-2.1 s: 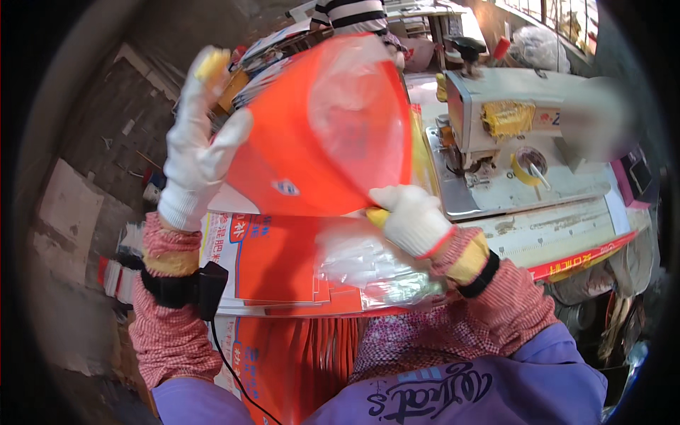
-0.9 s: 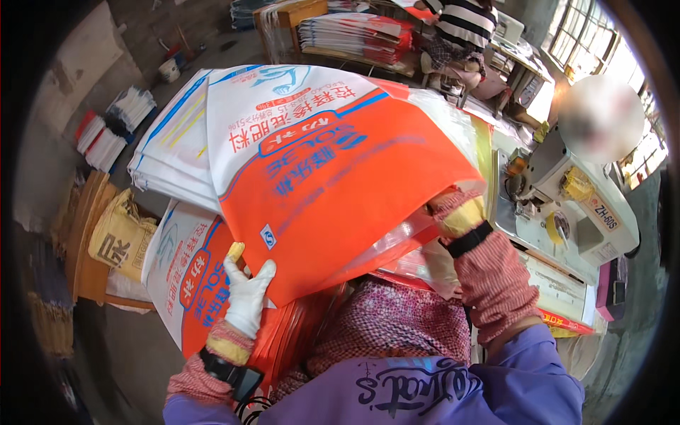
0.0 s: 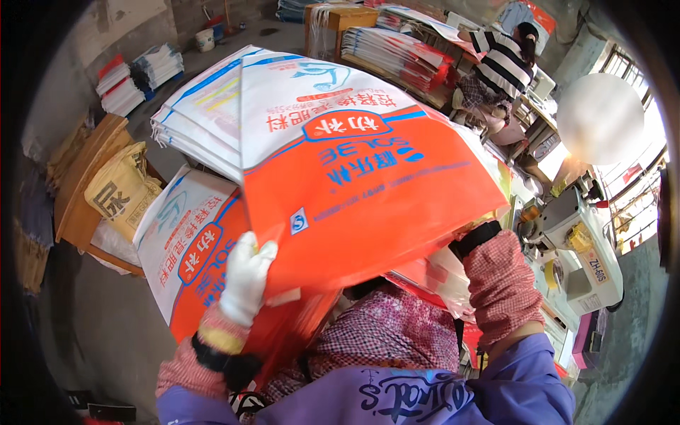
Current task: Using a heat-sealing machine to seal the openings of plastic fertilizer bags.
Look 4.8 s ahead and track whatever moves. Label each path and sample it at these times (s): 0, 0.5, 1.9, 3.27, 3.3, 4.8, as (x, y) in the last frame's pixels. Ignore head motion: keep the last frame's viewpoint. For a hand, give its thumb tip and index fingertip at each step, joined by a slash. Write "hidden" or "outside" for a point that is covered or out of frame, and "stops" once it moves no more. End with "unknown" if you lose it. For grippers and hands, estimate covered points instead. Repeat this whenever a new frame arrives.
orange and white fertilizer bag with clear liner: (345, 149) (322, 166) (216, 259) (358, 317) stops
orange and white fertilizer bag with clear liner: (209, 117) (209, 117) (209, 117) (302, 129) (309, 127) (273, 198)
left hand: (273, 247)/(274, 245) (246, 287)/(244, 285) (243, 361)/(240, 367) (427, 192)/(426, 189) (432, 193)/(431, 189) (506, 178)/(511, 171)
right hand: (432, 196)/(429, 177) (439, 255)/(445, 235) (318, 245)/(323, 236) (485, 198)/(473, 203) (479, 193)/(467, 201) (425, 176)/(424, 159)

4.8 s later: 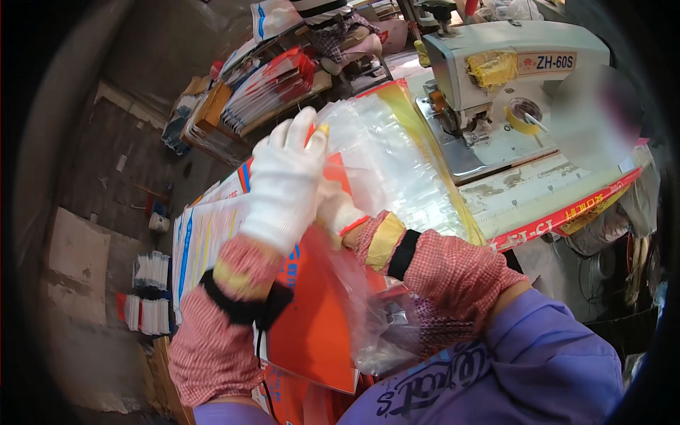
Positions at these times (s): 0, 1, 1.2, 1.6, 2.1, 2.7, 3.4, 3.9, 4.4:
orange and white fertilizer bag with clear liner: (292, 287) (308, 243) (310, 227) (310, 234) (303, 241) (362, 260) (360, 247) (350, 204) (335, 192)
left hand: (336, 159)/(332, 148) (333, 17)/(323, 17) (353, 21)/(343, 21) (368, 30)/(358, 30) (354, 32)/(346, 30) (428, 116)/(434, 110) (408, 94)/(411, 93) (466, 124)/(458, 114) (475, 141)/(497, 142)
right hand: (316, 208)/(304, 196) (394, 325)/(378, 319) (452, 237)/(448, 220) (467, 215)/(454, 193) (430, 193)/(423, 179) (525, 272)/(522, 245) (494, 240)/(498, 223) (469, 164)/(461, 159) (456, 165)/(451, 162)

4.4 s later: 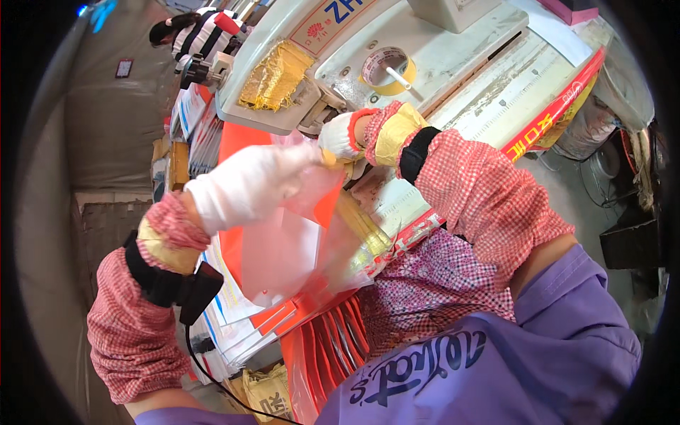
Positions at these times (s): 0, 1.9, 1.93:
orange and white fertilizer bag with clear liner: (266, 234) (268, 218) (262, 218)
left hand: (284, 182)/(316, 159) (358, 354)/(347, 346) (357, 348)/(346, 341)
right hand: (333, 172)/(334, 166) (346, 186)/(352, 180) (344, 183)/(350, 176)

